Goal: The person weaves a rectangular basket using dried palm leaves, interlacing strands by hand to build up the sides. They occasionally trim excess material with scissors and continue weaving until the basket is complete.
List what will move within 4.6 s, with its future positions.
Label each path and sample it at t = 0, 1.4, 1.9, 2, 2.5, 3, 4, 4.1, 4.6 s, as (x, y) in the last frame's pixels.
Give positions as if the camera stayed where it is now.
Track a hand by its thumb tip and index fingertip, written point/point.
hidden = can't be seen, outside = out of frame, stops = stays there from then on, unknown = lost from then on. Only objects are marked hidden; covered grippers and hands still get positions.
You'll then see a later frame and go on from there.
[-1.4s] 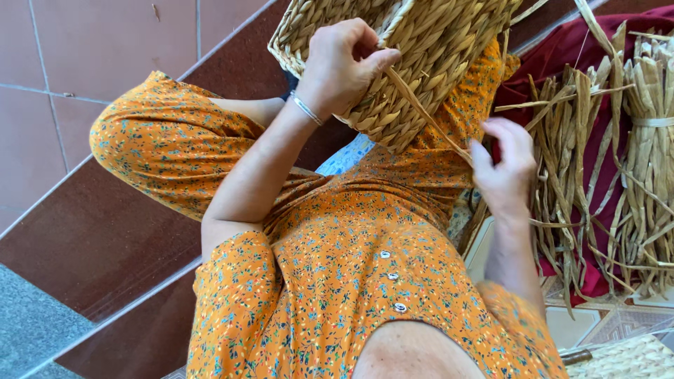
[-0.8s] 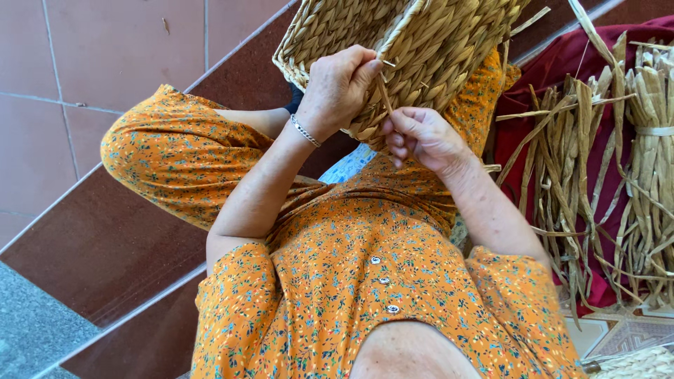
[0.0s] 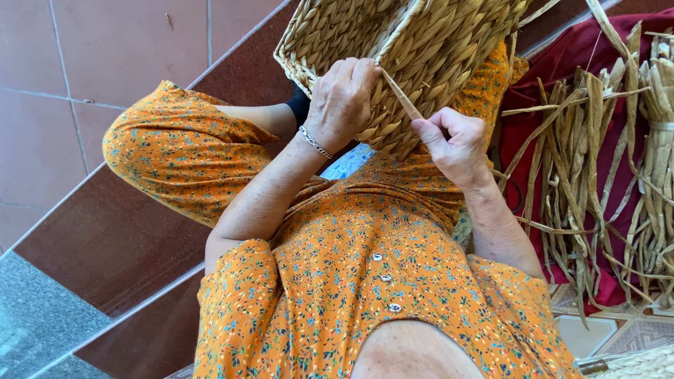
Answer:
rectangular woven basket: (405, 47) (398, 44) (396, 44) (395, 45) (394, 43) (395, 44) (396, 44) (396, 45) (391, 46)
flat dried palm leaf strand: (413, 114) (280, 24) (314, 20) (321, 19) (356, 14) (391, 12) (350, 41) (348, 46) (407, 102)
left hand: (376, 73)/(370, 70) (256, 10)/(256, 17) unknown
right hand: (416, 122)/(427, 132) (378, 60)/(379, 53) (380, 72)/(380, 33) (380, 73)/(381, 36) (377, 71)/(381, 40) (382, 72)/(383, 36) (374, 76)/(384, 72) (373, 77)/(382, 75) (456, 143)/(459, 145)

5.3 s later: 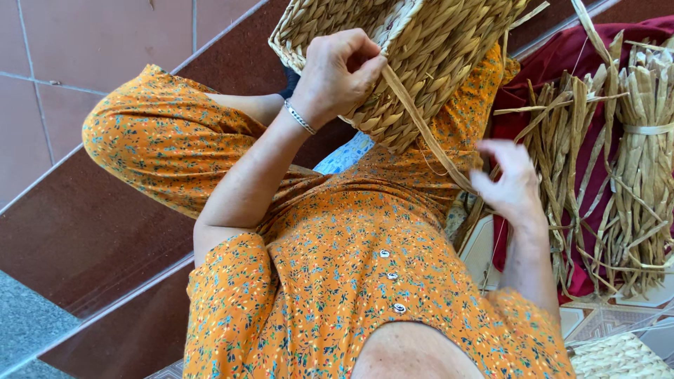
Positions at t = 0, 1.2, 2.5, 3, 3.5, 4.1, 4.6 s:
flat dried palm leaf strand: (427, 132) (392, 113) (314, 31) hidden hidden (309, 46) (321, 40)
left hand: (383, 60)/(374, 58) (392, 60)/(378, 69) outside unknown
right hand: (475, 172)/(479, 152) (389, 132)/(394, 140) (381, 57)/(386, 53) (387, 82)/(387, 69) (397, 74)/(386, 63) (382, 75)/(386, 65) (379, 77)/(386, 62)

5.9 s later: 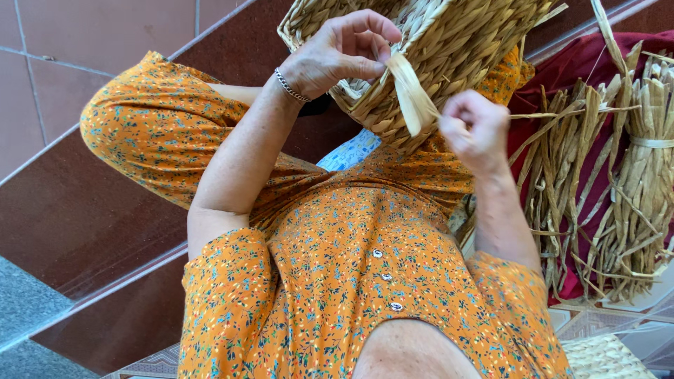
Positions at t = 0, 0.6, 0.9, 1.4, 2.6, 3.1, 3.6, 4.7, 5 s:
flat dried palm leaf strand: (413, 100) (431, 126) (417, 107) (400, 108) hidden hidden hidden (388, 48) (400, 43)
left hand: (381, 75)/(395, 42) (381, 71)/(389, 65) (398, 72)/(385, 65) (388, 73)/(379, 72) unknown
right hand: (450, 116)/(449, 120) (482, 185)/(484, 177) (433, 113)/(433, 100) (397, 121)/(399, 129) (388, 59)/(390, 51) (378, 94)/(382, 75) stops

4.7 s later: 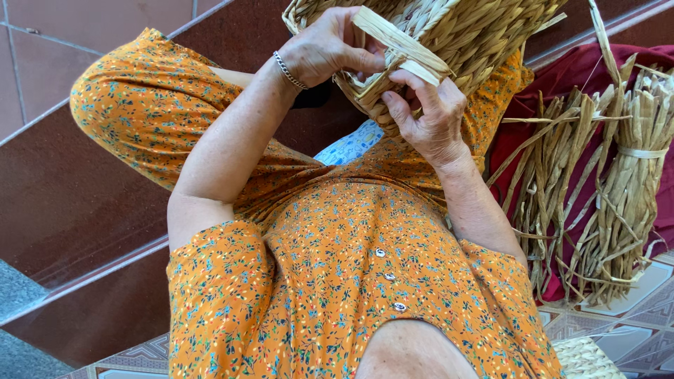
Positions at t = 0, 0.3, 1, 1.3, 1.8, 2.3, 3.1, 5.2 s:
flat dried palm leaf strand: (402, 44) (415, 39) (406, 23) (411, 19) (424, 130) (420, 138) (398, 108) (347, 28)
left hand: (381, 64)/(381, 46) (389, 69)/(391, 45) (391, 64)/(401, 39) (396, 48)/(395, 47) (387, 69)/(388, 53) (401, 66)/(388, 67) (395, 81)/(388, 79) outside
right hand: (384, 92)/(396, 75) (385, 90)/(399, 76) (393, 75)/(401, 74) (408, 77)/(412, 79) (469, 190)/(471, 192) (442, 147)/(450, 117) (393, 121)/(401, 135) (364, 115)/(382, 82)

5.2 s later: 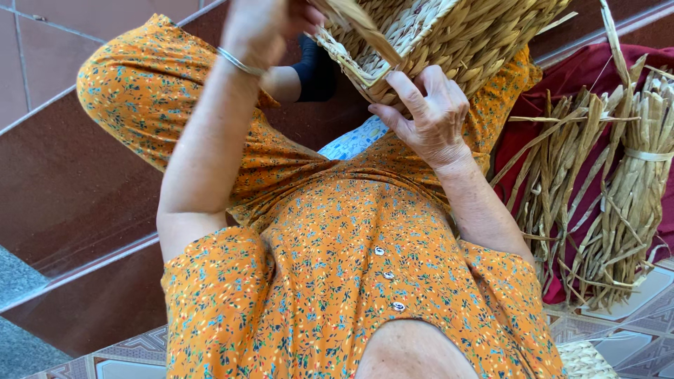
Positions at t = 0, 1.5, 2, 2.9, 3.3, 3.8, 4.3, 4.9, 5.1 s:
rectangular woven basket: (427, 29) (424, 29) (424, 28) (424, 27) (459, 6) (471, 12) (469, 11) outside outside
flat dried palm leaf strand: (356, 19) (437, 15) (396, 11) (410, 131) (401, 100) (398, 110) (397, 115) (420, 145) (446, 150)
left hand: outside (388, 66)/(386, 53) (390, 62)/(388, 48) (405, 62)/(393, 48) (410, 71)/(401, 63) (414, 72)/(399, 70) (416, 62)/(398, 67) (407, 47)/(394, 59) (453, 62)/(439, 65)
right hand: (371, 110)/(391, 76) (390, 80)/(401, 68) (390, 74)/(398, 77) (431, 157)/(435, 137) (396, 109)/(415, 108) (391, 126)/(403, 120) (388, 128)/(396, 125) (453, 97)/(496, 75) (484, 70)/(515, 43)

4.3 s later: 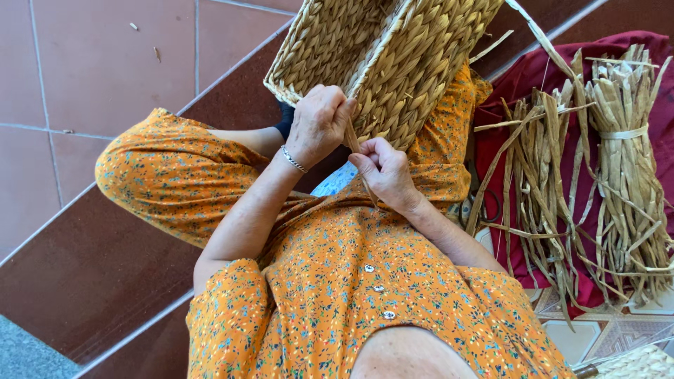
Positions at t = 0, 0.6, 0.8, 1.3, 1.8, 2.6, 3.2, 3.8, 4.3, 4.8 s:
rectangular woven basket: (379, 55) (371, 48) (354, 52) (333, 59) (322, 75) (332, 81) (345, 85) (341, 82) (336, 83) (334, 84)
flat dried palm leaf strand: (354, 145) (377, 164) (396, 161) (415, 158) (419, 109) (294, 113) (311, 66) (339, 69) (355, 103) (370, 82)
left hand: (353, 101)/(340, 108) (340, 92)/(336, 103) (375, 93)/(368, 98) (402, 116)/(387, 82) (391, 113)/(372, 109) (311, 101)/(334, 93) (275, 60)/(253, 36) (359, 87)/(350, 69) (376, 100)/(375, 91) (380, 101)/(376, 91)
right hand: (351, 158)/(359, 154) (400, 120)/(434, 94) (416, 92)/(438, 66) (435, 80)/(434, 73) (417, 121)/(422, 113) (411, 100)/(415, 100) (401, 98)/(408, 88) (396, 97)/(407, 88) (394, 95)/(403, 86) (394, 95)/(402, 84)

